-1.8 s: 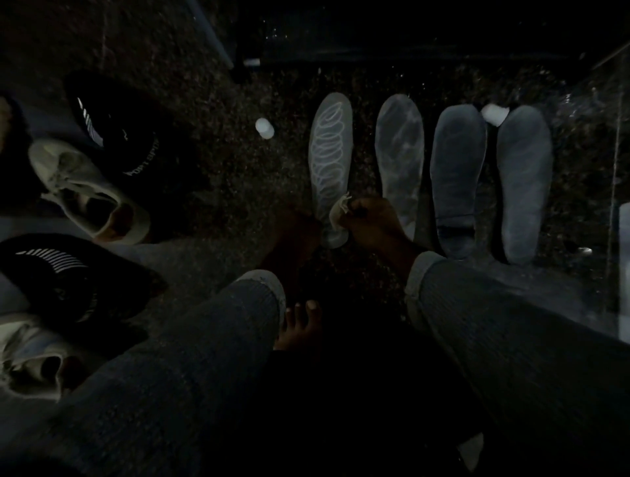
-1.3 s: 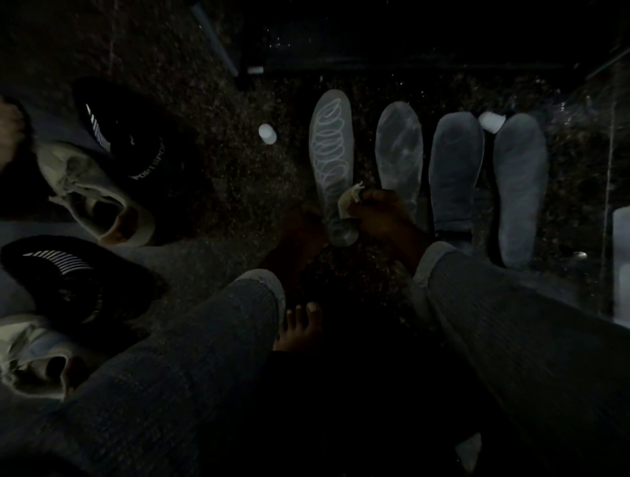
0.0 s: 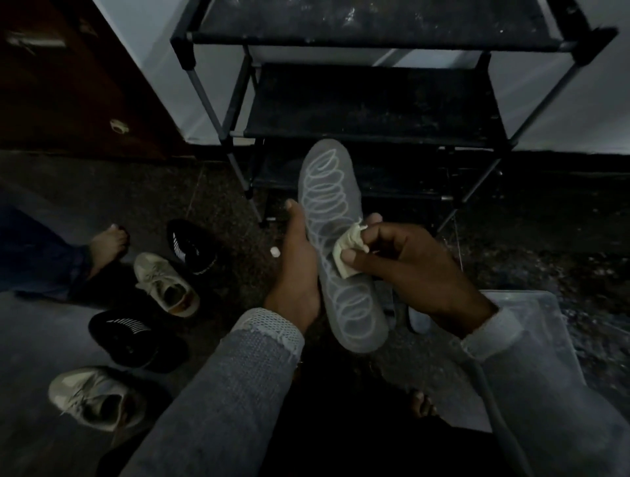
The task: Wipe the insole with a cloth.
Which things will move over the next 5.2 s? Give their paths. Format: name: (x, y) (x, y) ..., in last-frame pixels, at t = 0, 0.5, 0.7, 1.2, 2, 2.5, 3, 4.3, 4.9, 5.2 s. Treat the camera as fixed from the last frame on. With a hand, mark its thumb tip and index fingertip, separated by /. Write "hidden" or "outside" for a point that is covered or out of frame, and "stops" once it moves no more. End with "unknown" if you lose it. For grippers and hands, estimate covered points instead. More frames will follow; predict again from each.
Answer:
grey insole with white swirls: (337, 244) (337, 225) (344, 234) (357, 262) (370, 272) (367, 275) (363, 279) (365, 274) stops
small cream cloth: (348, 247) (366, 224) (393, 200) (404, 196) (386, 208) (368, 206) (368, 199) (398, 189) (371, 203) (387, 198)
left hand: (326, 180)/(368, 208) (307, 185)/(357, 183) (319, 195)/(362, 196) (328, 195)/(377, 215) (344, 207)/(387, 214) (349, 208)/(386, 214) (352, 208)/(381, 216) (357, 217)/(384, 225) (343, 210)/(373, 219) (346, 210)/(369, 215)
right hand: (350, 253)/(352, 256) (360, 231)/(357, 233) (389, 206)/(395, 201) (395, 198)/(395, 185) (374, 209)/(371, 202) (362, 208)/(358, 198) (359, 201)/(358, 191) (388, 190)/(388, 182) (360, 205)/(360, 197) (375, 197)/(377, 193)

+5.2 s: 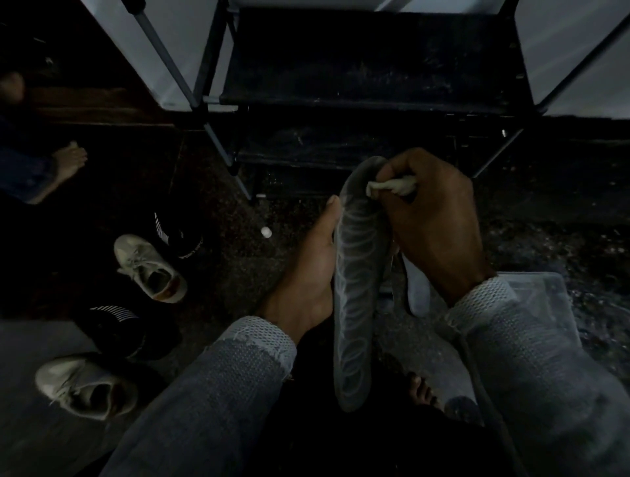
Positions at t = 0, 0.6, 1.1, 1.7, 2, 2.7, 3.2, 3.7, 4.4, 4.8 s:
grey insole with white swirls: (358, 273) (352, 278) (351, 280) (355, 282) (351, 273) (362, 276) (348, 262) (345, 260) (336, 253) (333, 252)
small cream cloth: (392, 186) (356, 198) (358, 195) (381, 186) (362, 192) (416, 165) (388, 182) (385, 186) (366, 195) (351, 205)
left hand: (340, 200)/(368, 204) (324, 197)/(367, 203) (325, 198)/(363, 208) (334, 201)/(375, 208) (334, 204)/(367, 211) (361, 208)/(387, 234) (320, 196)/(357, 204) (320, 200)/(358, 205) (301, 188)/(350, 192) (302, 188)/(349, 193)
right hand: (377, 184)/(380, 180) (341, 200)/(341, 193) (339, 196)/(343, 189) (361, 185)/(371, 177) (340, 191)/(349, 183) (397, 161)/(408, 154) (372, 180)/(378, 176) (370, 183)/(374, 179) (356, 196)/(355, 191) (343, 210)/(338, 204)

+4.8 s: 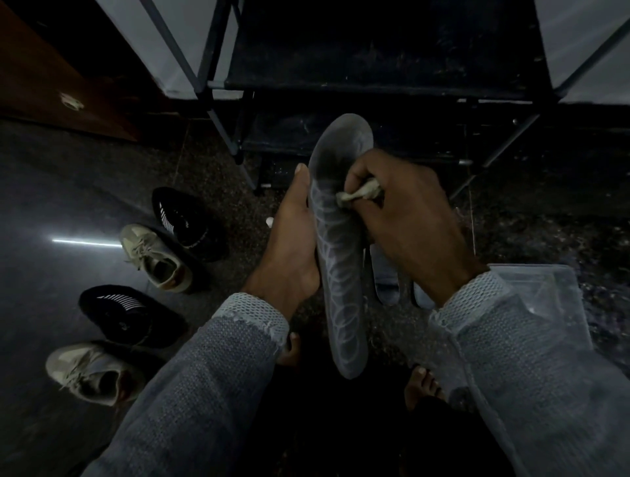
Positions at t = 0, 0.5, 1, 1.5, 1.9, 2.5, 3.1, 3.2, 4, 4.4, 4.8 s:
grey insole with white swirls: (341, 240) (346, 242) (352, 247) (353, 249) (343, 253) (345, 253) (349, 252) (352, 253) (343, 249) (343, 247) (339, 243)
small cream cloth: (360, 192) (379, 179) (384, 174) (385, 170) (349, 194) (353, 192) (359, 180) (365, 178) (361, 189) stops
left hand: (310, 174)/(358, 179) (315, 174)/(365, 181) (318, 175)/(368, 181) (330, 175)/(360, 184) (308, 171)/(356, 185) (312, 175)/(364, 191) (317, 177)/(366, 191) (318, 176)/(366, 189) (314, 169)/(364, 179) (314, 169)/(368, 181) (304, 166)/(358, 173)
right hand: (352, 197)/(347, 191) (365, 181)/(368, 177) (364, 173)/(372, 169) (360, 169)/(371, 165) (325, 204)/(329, 195) (327, 201)/(335, 192) (331, 187)/(344, 181) (336, 183)/(349, 177) (339, 196)/(343, 190) (344, 192)/(347, 186) (343, 200)/(346, 192)

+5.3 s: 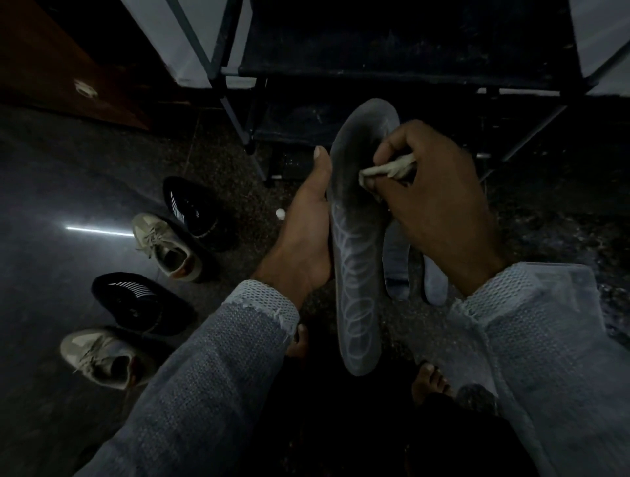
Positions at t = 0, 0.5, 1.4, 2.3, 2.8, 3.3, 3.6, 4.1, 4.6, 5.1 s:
grey insole with white swirls: (357, 231) (357, 236) (347, 236) (342, 215) (339, 206) (346, 181) (338, 193) (347, 203) (338, 204) (338, 203)
small cream cloth: (389, 168) (379, 170) (356, 184) (392, 164) (386, 174) (401, 157) (382, 169) (389, 162) (360, 181) (345, 194)
left hand: (324, 154)/(381, 161) (327, 156)/(382, 161) (314, 154)/(370, 175) (299, 147)/(360, 155) (295, 139)/(371, 148) (304, 136)/(383, 147) (302, 134)/(362, 152) (310, 143)/(370, 153) (304, 141)/(368, 149) (300, 142)/(360, 149)
right hand: (362, 176)/(376, 163) (350, 177)/(364, 160) (329, 193)/(343, 177) (369, 166)/(386, 153) (363, 179)/(377, 167) (377, 154)/(395, 147) (358, 170)/(370, 160) (372, 162)/(375, 154) (337, 190)/(344, 179) (321, 208)/(328, 192)

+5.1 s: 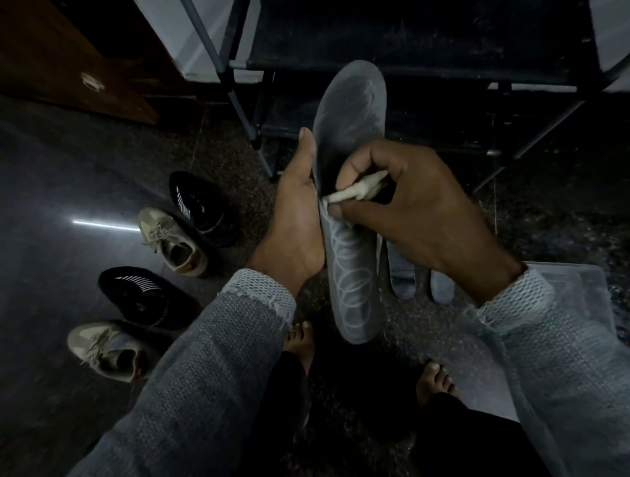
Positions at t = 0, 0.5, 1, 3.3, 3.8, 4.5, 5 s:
grey insole with white swirls: (348, 199) (350, 202) (348, 205) (344, 177) (345, 179) stops
small cream cloth: (356, 190) (356, 200) (351, 190) (389, 170) (386, 176) (376, 196) (372, 191)
left hand: (310, 136)/(372, 144) (314, 140)/(380, 155) (312, 141)/(371, 158) (283, 300)/(279, 285) unknown
right hand: (332, 204)/(339, 187) (329, 218)/(336, 201) (324, 204)/(333, 192) (364, 165)/(382, 169) (359, 176)/(377, 178) (347, 208)/(363, 203) (347, 199)/(355, 198)

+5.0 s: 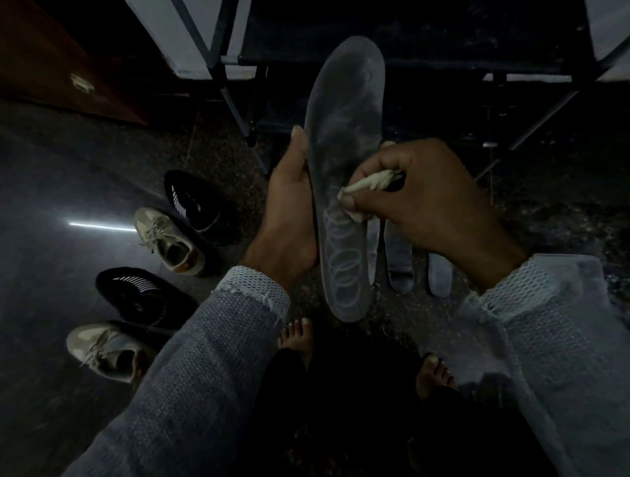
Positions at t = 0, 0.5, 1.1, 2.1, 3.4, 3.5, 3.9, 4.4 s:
grey insole with white swirls: (342, 177) (347, 182) (347, 185) (353, 189) (369, 206) (370, 206) (363, 201) (328, 173)
small cream cloth: (366, 185) (363, 174) (361, 175) (361, 166) (410, 137) (409, 138) (369, 156) (371, 184)
left hand: (306, 133)/(373, 142) (309, 135)/(374, 141) (312, 136)/(376, 147) (324, 138)/(383, 151) (344, 150)/(394, 166) (344, 150)/(394, 167) (329, 147)/(373, 156) (290, 304)/(290, 299)
right hand: (341, 194)/(349, 192) (337, 184)/(343, 185) (335, 181)/(341, 185) (339, 170)/(339, 174) (396, 134)/(394, 138) (394, 134)/(394, 138) (348, 157)/(350, 160) (348, 193)/(354, 190)

